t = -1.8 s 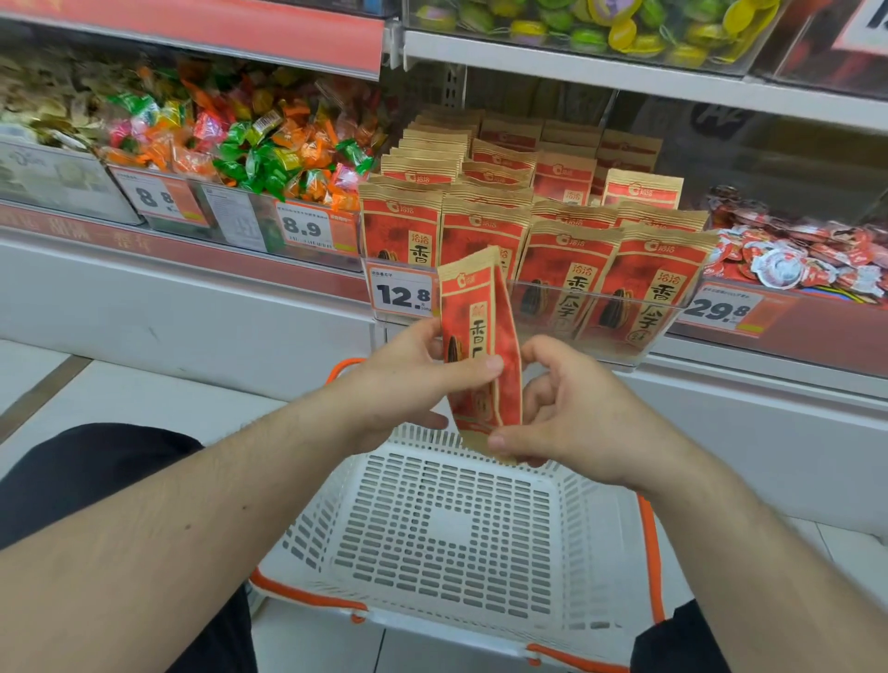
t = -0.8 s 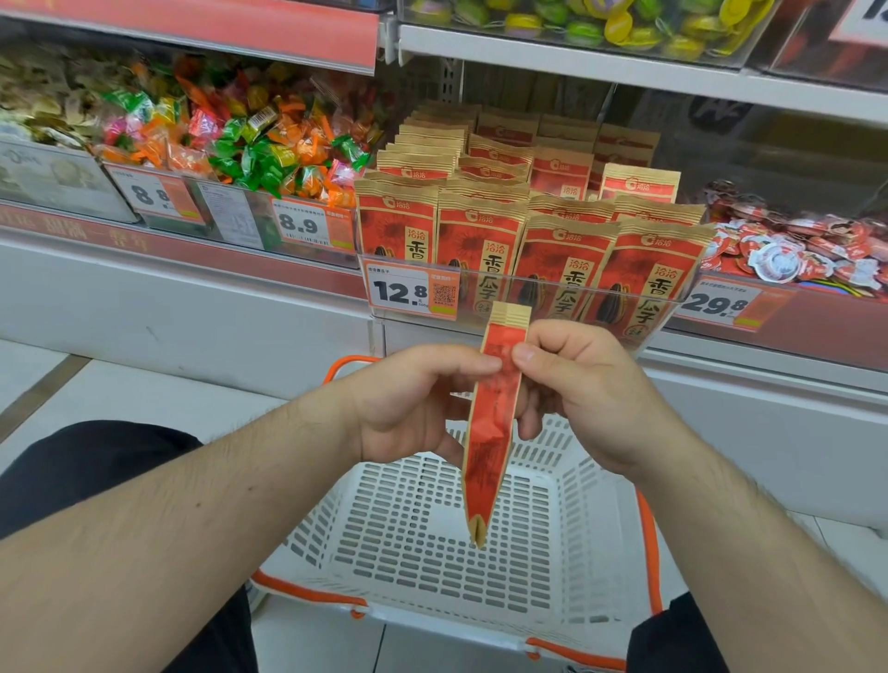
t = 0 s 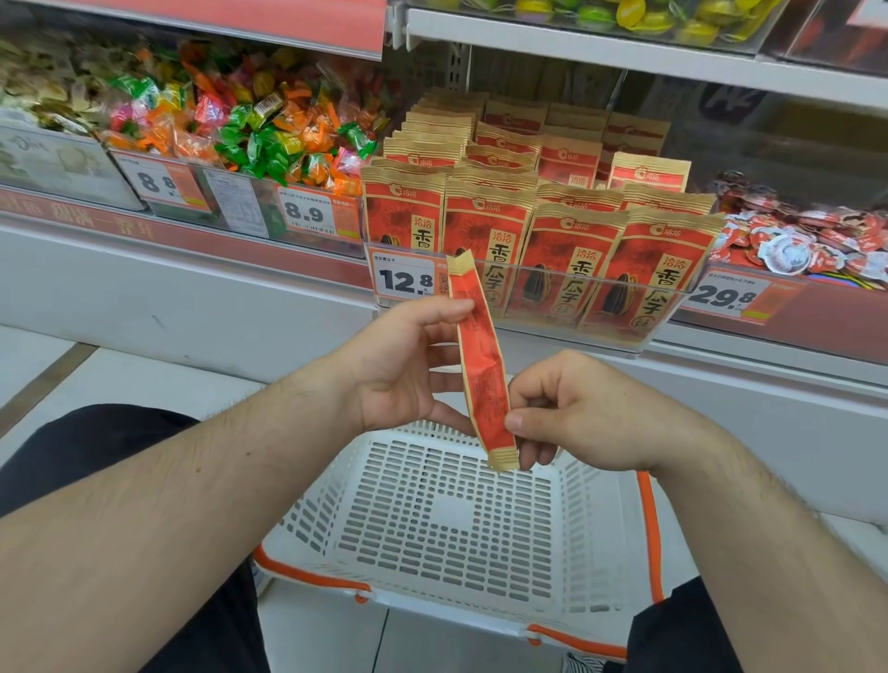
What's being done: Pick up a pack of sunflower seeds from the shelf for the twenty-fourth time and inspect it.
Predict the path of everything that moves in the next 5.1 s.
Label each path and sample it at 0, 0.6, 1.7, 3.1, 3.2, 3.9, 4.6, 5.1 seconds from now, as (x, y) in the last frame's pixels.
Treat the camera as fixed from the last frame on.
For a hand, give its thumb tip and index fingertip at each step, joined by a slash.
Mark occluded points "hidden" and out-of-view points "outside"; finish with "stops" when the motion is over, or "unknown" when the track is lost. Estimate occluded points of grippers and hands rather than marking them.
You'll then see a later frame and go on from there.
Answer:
red and tan sunflower seed pack: (483, 361) (471, 356) (468, 353) (493, 375) (493, 375) (490, 368) (500, 329) (496, 333)
left hand: (476, 311)/(487, 345) (479, 309)/(474, 333) (468, 383)/(481, 354) (474, 321)/(499, 328) (473, 310)/(498, 325) (456, 291)/(485, 301) (488, 346)/(498, 323) (475, 346)/(495, 322)
right hand: (505, 416)/(515, 440) (460, 415)/(526, 433) (475, 401)/(512, 428) (538, 312)/(516, 325) (542, 310)/(518, 330) (512, 341)/(496, 363) (524, 357)/(507, 355) (513, 391)/(504, 352)

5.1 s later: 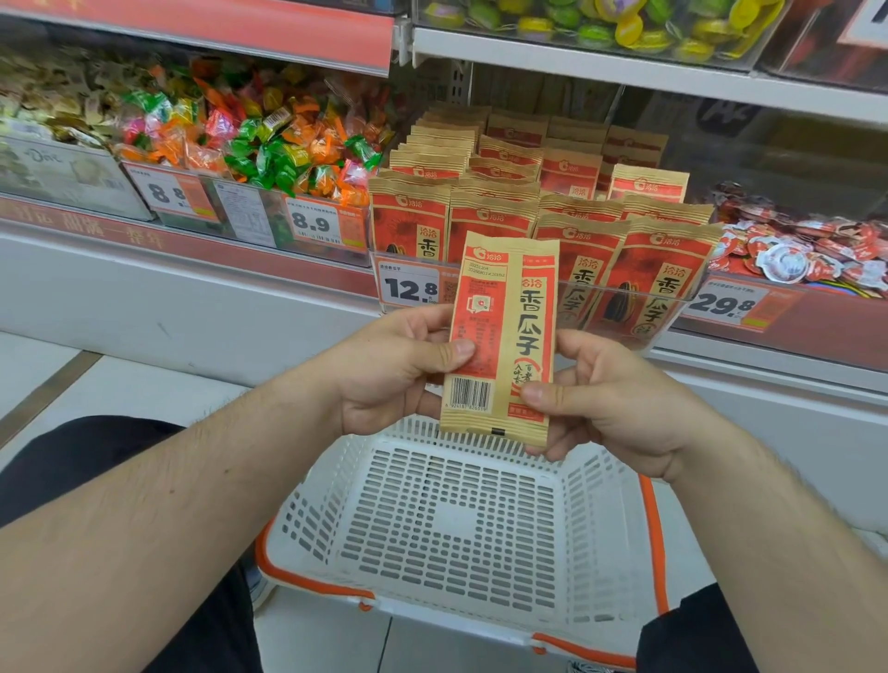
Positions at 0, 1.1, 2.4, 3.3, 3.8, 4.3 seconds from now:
red and tan sunflower seed pack: (501, 340) (483, 412) (480, 374) (496, 348) (502, 346) (499, 376)
left hand: (481, 353)/(499, 329) (502, 378)/(509, 360) (476, 325)/(473, 345) (471, 331)/(490, 324) (469, 349)/(493, 311) (470, 372)/(491, 375)
right hand: (518, 396)/(508, 359) (503, 354)/(512, 389) (489, 436)/(507, 465) (489, 377)/(504, 338) (500, 374)/(525, 345) (516, 346)/(509, 373)

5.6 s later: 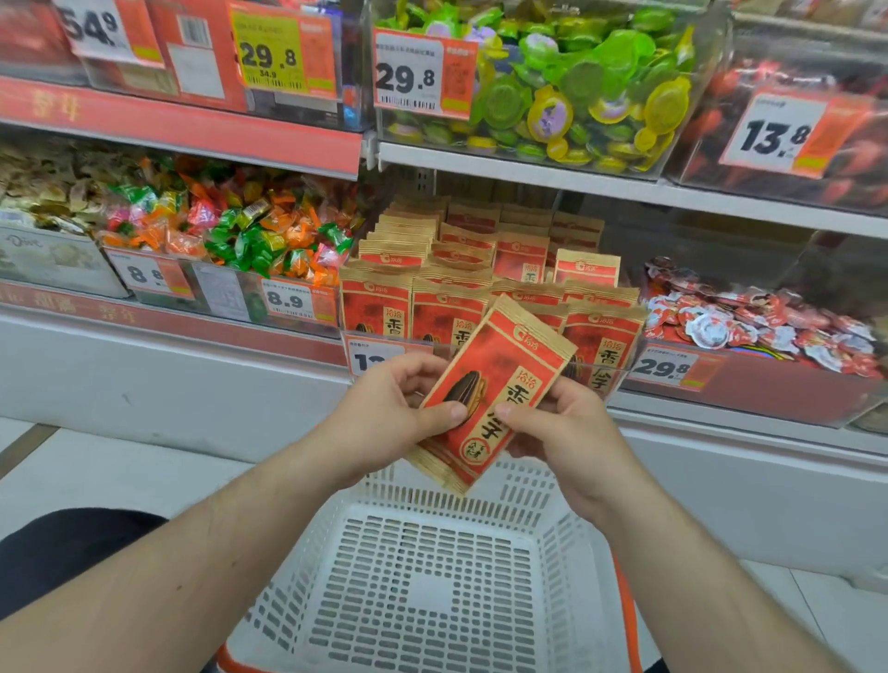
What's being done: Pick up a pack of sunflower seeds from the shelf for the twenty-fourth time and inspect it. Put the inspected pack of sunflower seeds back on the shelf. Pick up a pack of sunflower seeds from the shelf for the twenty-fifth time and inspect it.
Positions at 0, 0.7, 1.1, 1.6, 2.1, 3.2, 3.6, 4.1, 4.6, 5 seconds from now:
red and tan sunflower seed pack: (493, 393) (605, 203) (542, 248) (521, 272) (517, 260) hidden hidden (514, 278) stops
red and tan sunflower seed pack: hidden hidden hidden hidden hidden (552, 191) (481, 360) (450, 414) (457, 411) (460, 417)
left hand: (463, 412)/(462, 381) (528, 320)/(533, 275) (525, 316)/(530, 281) (521, 318)/(515, 308) (526, 318)/(516, 277) (546, 275)/(529, 260) (472, 298)/(433, 276) (422, 401)/(414, 399) (423, 422)/(422, 413) (422, 422)/(426, 414)
right hand: (491, 407)/(494, 391) (597, 225)/(613, 217) (548, 251)/(558, 244) (532, 250)/(524, 249) (521, 265)/(520, 268) (622, 112)/(600, 122) (520, 264)/(498, 271) (479, 393)/(468, 397) (479, 414)/(473, 403) (483, 411)/(475, 414)

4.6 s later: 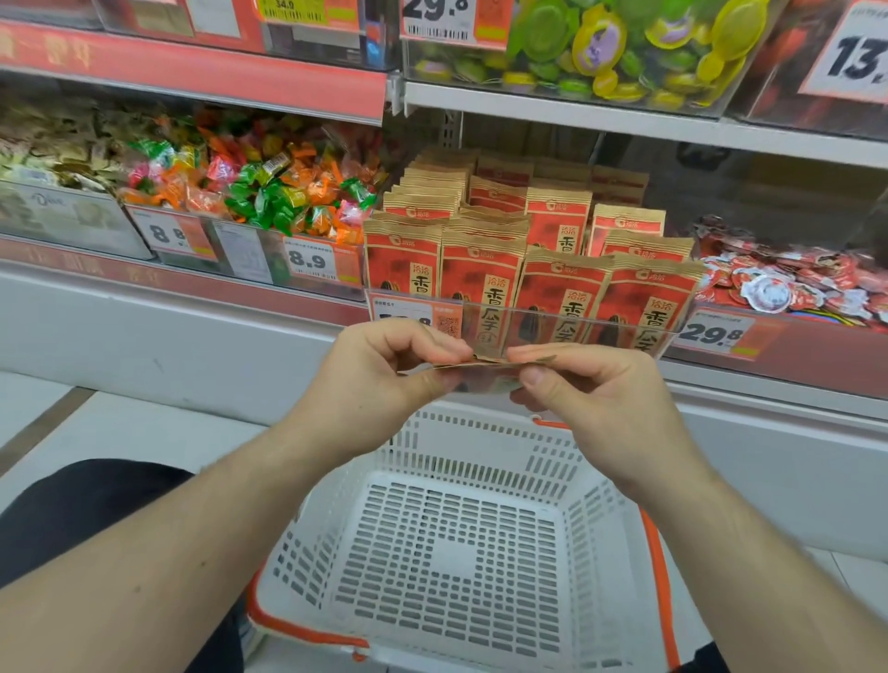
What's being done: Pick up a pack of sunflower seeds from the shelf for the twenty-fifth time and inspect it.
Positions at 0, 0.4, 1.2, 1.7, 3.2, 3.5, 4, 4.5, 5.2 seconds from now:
red and tan sunflower seed pack: (493, 366) (496, 373) (499, 384) (481, 384) (460, 425) (479, 455) (479, 467) (471, 442) (456, 439)
left hand: (455, 378)/(456, 367) (453, 379)/(459, 368) (483, 406)/(490, 374) (474, 401)/(492, 385) (495, 436)/(489, 424) (505, 452)/(496, 416) (482, 416)/(507, 405) (470, 390)/(477, 390) (476, 387)/(470, 401)
right hand: (517, 371)/(512, 356) (521, 367)/(514, 368) (522, 361)/(509, 382) (502, 408)/(496, 411) (470, 407)/(472, 406) (504, 385)/(504, 418) (495, 390)/(489, 420) (473, 428)/(497, 460) (471, 481)/(509, 507)

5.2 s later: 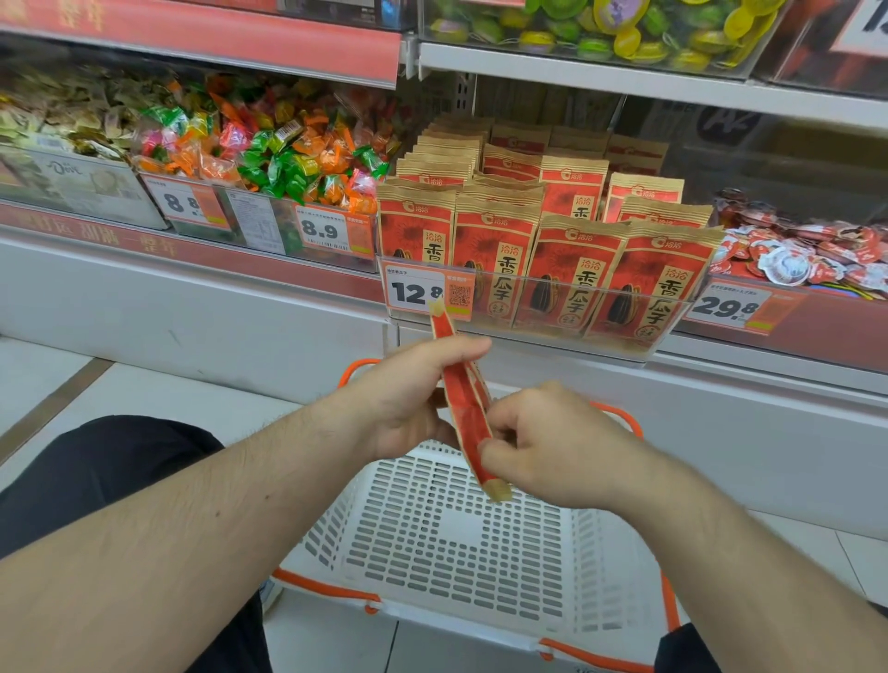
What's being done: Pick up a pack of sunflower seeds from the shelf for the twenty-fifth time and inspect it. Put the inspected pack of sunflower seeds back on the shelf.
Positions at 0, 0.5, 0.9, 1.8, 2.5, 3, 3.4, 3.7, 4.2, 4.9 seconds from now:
red and tan sunflower seed pack: (468, 402) (485, 390) (486, 383) (485, 394) (531, 358) (720, 88) (611, 139) (582, 187) (582, 164) hidden
left hand: (487, 353)/(481, 367) (478, 350)/(507, 345) (498, 352)/(497, 349) (494, 352)/(493, 361) (522, 291)/(531, 268) (561, 158)/(558, 138) (578, 256)/(569, 242) (576, 256)/(555, 257) (574, 252)/(568, 232) (555, 268)/(564, 226)
right hand: (482, 442)/(519, 466) (505, 365)/(512, 376) (480, 388)/(515, 388) (495, 388)/(505, 390) (538, 330)/(534, 318) (749, 88)/(753, 83) (623, 138)/(628, 131) (593, 173)/(598, 152) (593, 174)/(596, 160) (656, 87)/(648, 111)

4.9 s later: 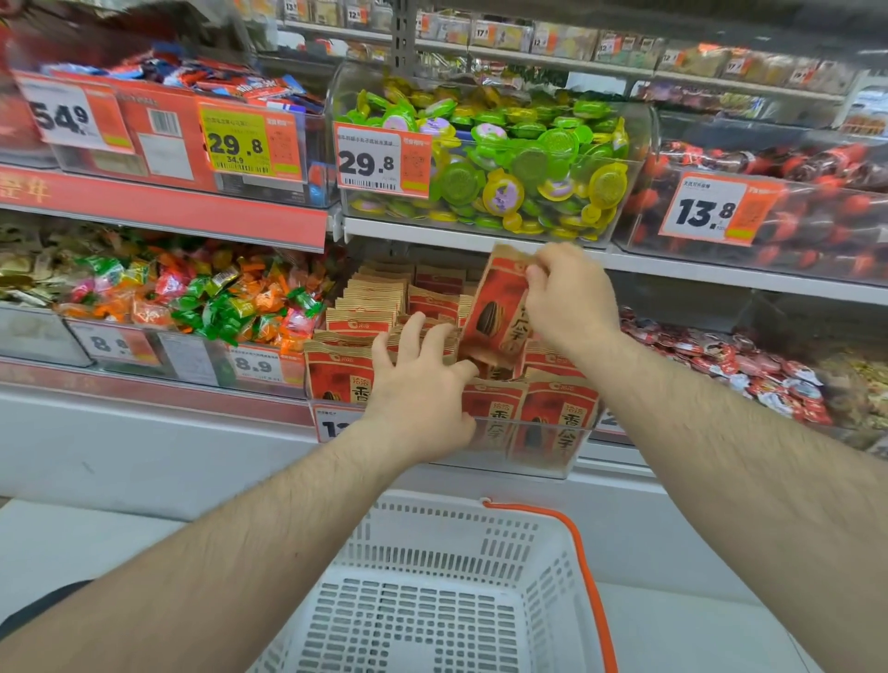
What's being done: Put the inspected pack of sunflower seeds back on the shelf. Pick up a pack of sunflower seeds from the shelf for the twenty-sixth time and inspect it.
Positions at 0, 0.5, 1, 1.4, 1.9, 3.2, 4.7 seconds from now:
red and tan sunflower seed pack: (501, 311) (486, 339) (411, 540) (411, 555) (411, 497) (417, 582) (415, 548)
left hand: (469, 411)/(477, 368) (448, 345)/(415, 316) (391, 445)/(398, 453) (394, 464)/(399, 475) (388, 466)/(404, 461) (428, 552)/(441, 539) (400, 525)/(437, 497)
right hand: (535, 263)/(533, 278) (538, 273)/(529, 288) (447, 439)/(448, 473) (449, 456)/(449, 496) (429, 519)/(429, 524) (427, 492)/(432, 538) (448, 486)/(451, 512)

